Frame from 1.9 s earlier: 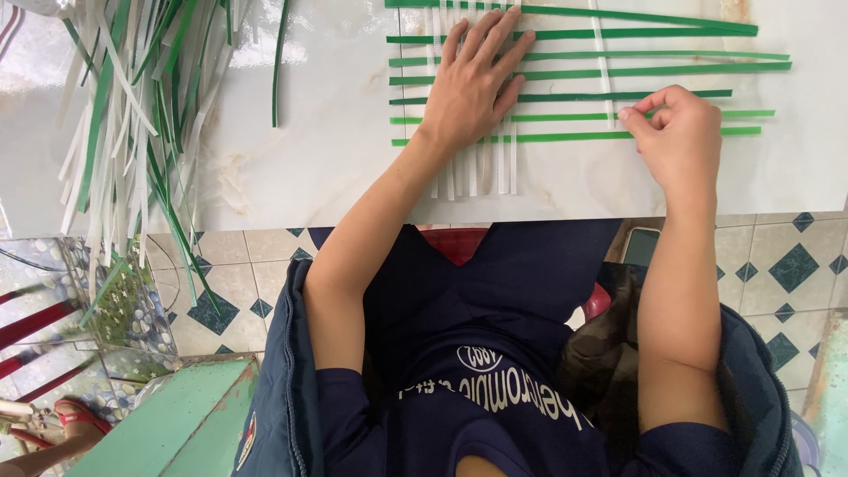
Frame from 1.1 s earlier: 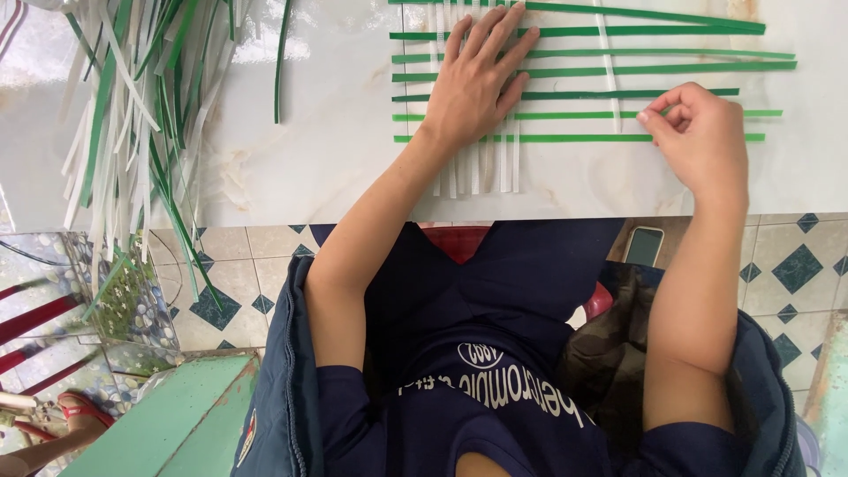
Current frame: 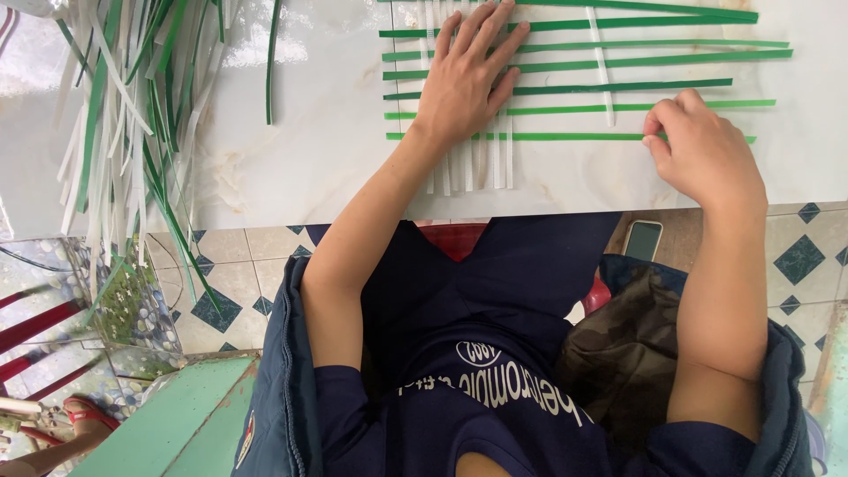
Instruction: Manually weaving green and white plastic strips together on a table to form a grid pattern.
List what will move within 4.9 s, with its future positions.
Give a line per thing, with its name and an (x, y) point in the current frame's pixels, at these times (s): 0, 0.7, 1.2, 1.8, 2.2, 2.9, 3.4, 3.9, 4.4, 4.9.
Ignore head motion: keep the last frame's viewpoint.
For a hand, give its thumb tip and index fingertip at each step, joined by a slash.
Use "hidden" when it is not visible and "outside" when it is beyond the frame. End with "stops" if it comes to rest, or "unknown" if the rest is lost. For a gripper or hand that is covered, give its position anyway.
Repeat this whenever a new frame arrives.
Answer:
right hand: (657, 136)/(657, 141) (631, 142)/(634, 135) (632, 142)/(638, 143) (634, 144)/(641, 147) (634, 139)/(635, 137) (602, 137)/(618, 133) (598, 143)/(614, 133) (609, 140)/(610, 122) (605, 143)/(610, 119) (589, 146)/(598, 120)

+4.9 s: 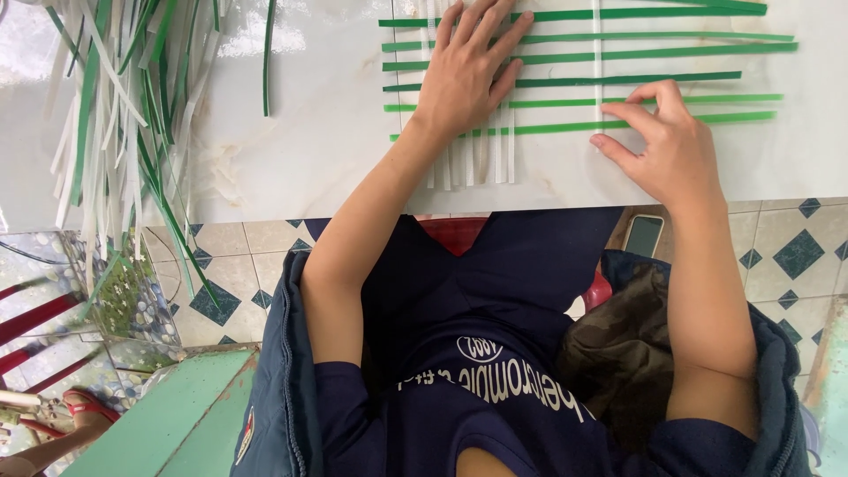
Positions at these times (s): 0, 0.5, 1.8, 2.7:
white plastic strip: (598, 56) (595, 56) (595, 72) (541, 77)
right hand: (596, 138)/(606, 112) (544, 129)/(545, 126) (621, 57)/(613, 57) (557, 70)/(545, 51)

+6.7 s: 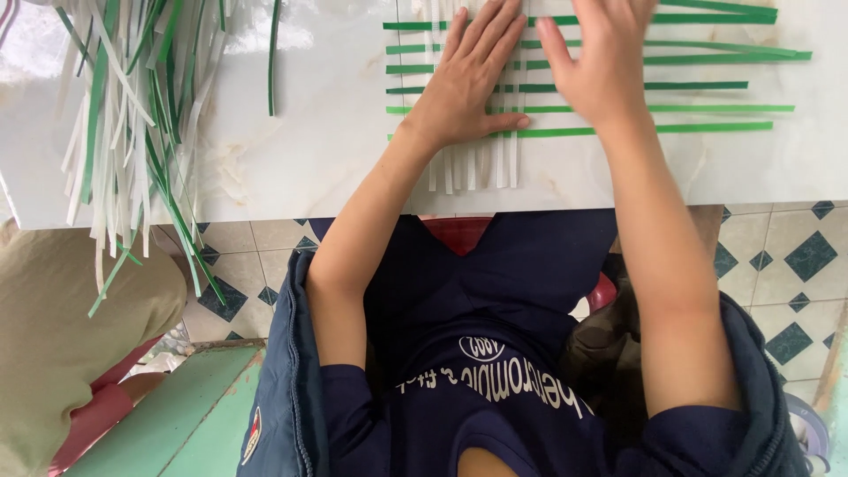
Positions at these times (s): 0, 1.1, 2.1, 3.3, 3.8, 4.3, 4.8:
left hand: (538, 121)/(526, 18) (529, 150)/(526, 21) (530, 151)/(525, 23) (524, 150)/(525, 20) (523, 150)/(525, 21) (549, 99)/outside (553, 94)/outside
right hand: (547, 32)/outside (511, 148)/(554, 31) (515, 157)/(547, 35) (533, 77)/(525, 65) (535, 84)/(524, 67) unknown

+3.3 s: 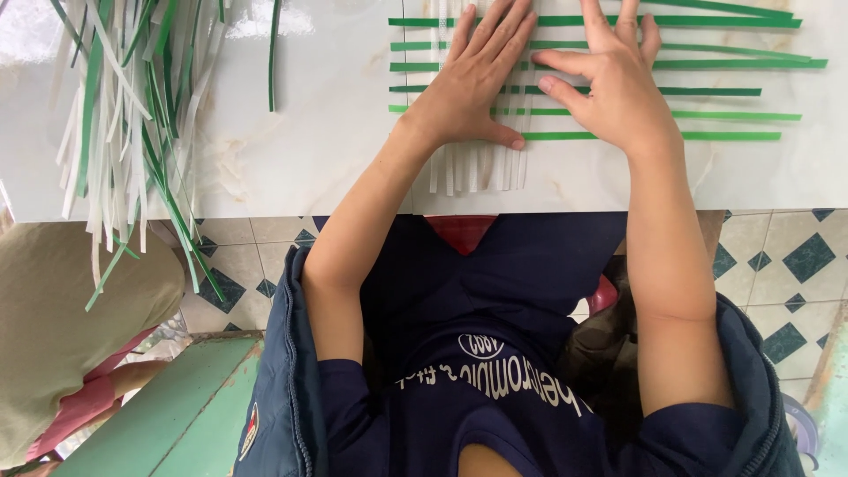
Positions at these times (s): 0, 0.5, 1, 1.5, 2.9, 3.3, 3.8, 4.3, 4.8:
dark green plastic strip: (682, 3) (682, 3) (682, 3) (682, 3) (636, 7) (635, 1) outside outside outside
left hand: (530, 151)/(535, 18) (528, 150)/(535, 18) (557, 99)/outside (561, 94)/outside (521, 68)/outside (521, 68)/outside (517, 62)/outside (505, 49)/outside (499, 46)/outside

